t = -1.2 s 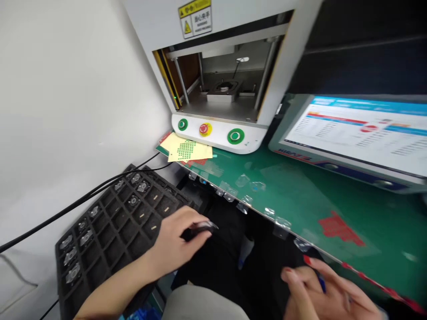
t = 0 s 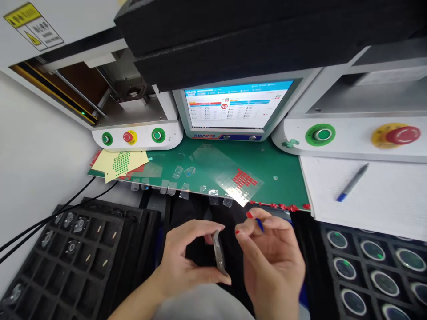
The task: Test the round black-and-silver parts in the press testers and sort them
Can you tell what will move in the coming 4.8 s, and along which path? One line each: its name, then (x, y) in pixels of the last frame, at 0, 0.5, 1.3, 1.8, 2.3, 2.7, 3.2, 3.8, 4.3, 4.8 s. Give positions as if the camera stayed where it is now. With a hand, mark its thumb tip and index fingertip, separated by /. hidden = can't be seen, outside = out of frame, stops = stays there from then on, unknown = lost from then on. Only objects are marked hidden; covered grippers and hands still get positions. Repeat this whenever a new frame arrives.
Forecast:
round black-and-silver part: (219, 252) (222, 255) (219, 250) (218, 248) (217, 252) (218, 256) (217, 265) (205, 235) (210, 245) (218, 253)
small red sticker: (238, 232) (233, 267) (229, 262) (232, 263) (227, 263) (227, 266) (225, 275) (206, 225) (217, 244) hidden
small red sticker: (250, 215) (237, 236) (239, 235) (243, 241) (239, 238) (239, 239) (219, 225) (238, 217) (208, 220) (217, 229)
left hand: (241, 296)/(226, 231) (235, 293)/(228, 230) (233, 278)/(227, 230) (229, 271)/(225, 232) (229, 279)/(222, 234) (229, 280)/(223, 239) (231, 297)/(228, 240) (198, 229)/(221, 227) (218, 246)/(222, 255) (225, 258)/(232, 257)
right hand: (238, 231)/(261, 227) (232, 258)/(251, 248) (232, 258)/(252, 245) (235, 259)/(256, 247) (232, 263)/(251, 246) (234, 264)/(250, 251) (226, 270)/(235, 225) (253, 239)/(251, 222) (225, 240)/(229, 225) (227, 245)/(232, 236)

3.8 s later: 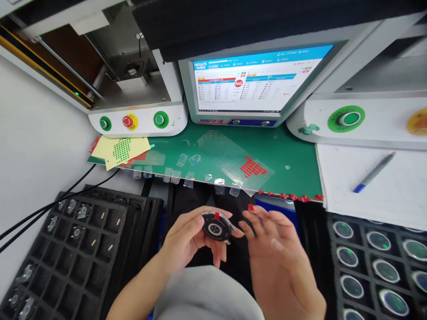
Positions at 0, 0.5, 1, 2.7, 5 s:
round black-and-silver part: (216, 228) (221, 237) (230, 246) (231, 280) (222, 165)
round black-and-silver part: (77, 232) (77, 232) (77, 232) (77, 232) (64, 246)
small red sticker: (217, 216) (229, 236) hidden hidden hidden
small red sticker: (251, 208) (219, 211) (228, 220) (247, 258) hidden
left hand: (208, 221)/(234, 218) (230, 239)/(233, 248) (238, 252)/(244, 250) (224, 245)/(236, 272) (80, 237)/(74, 236)
right hand: (270, 232)/(266, 214) (239, 233)/(243, 217) (240, 238)/(247, 229) (254, 303)/(280, 263) unknown

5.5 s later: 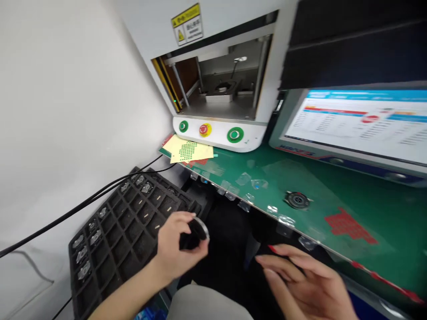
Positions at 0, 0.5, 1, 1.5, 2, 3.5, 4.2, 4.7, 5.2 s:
round black-and-silver part: (197, 231) (321, 302) (320, 294) (326, 291) (332, 298) (341, 285) (349, 301) (372, 319) outside
small red sticker: hidden (320, 271) (358, 302) outside outside (336, 285) (342, 290) (347, 294) hidden
left hand: (199, 233)/(187, 234) (297, 303)/(285, 270) outside/(309, 268) (315, 315)/(330, 278) (314, 315)/(346, 296) (360, 308)/(341, 301) (344, 312)/(368, 319) (343, 289)/outside (342, 288)/outside

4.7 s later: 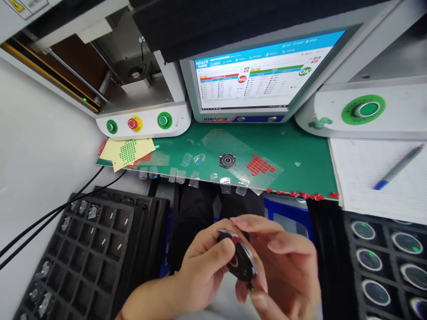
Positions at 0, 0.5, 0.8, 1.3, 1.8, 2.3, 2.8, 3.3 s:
round black-and-silver part: (239, 258) (241, 280) (241, 283) (240, 279) (247, 261) (248, 257) (291, 222) (310, 214)
small red sticker: (235, 240) hidden hidden hidden (246, 249) hidden hidden hidden
left hand: (231, 238)/(251, 264) (232, 237)/(255, 279) (230, 246)/(251, 282) (229, 243)/(249, 275) (241, 250)/(257, 268) (247, 234)/(248, 252) (230, 170)/(224, 154) (229, 164)/(225, 156)
right hand: (255, 283)/(265, 242) outside/(274, 288) outside/(271, 297) (243, 315)/(269, 293) (254, 282)/(286, 269) (241, 271)/(278, 263) (289, 227)/(335, 227) (306, 220)/(356, 224)

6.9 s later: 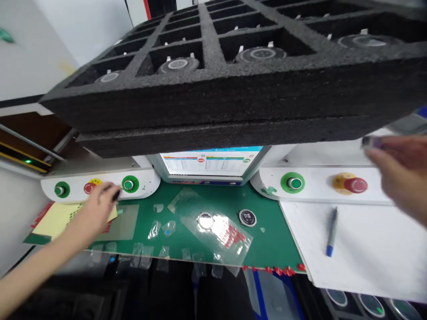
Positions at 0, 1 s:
round black-and-silver part: (113, 193) (143, 219)
round black-and-silver part: (372, 143) (292, 225)
left hand: (115, 192)/(122, 184) (208, 231)/(204, 220)
right hand: (361, 149)/(360, 149) (247, 222)/(241, 213)

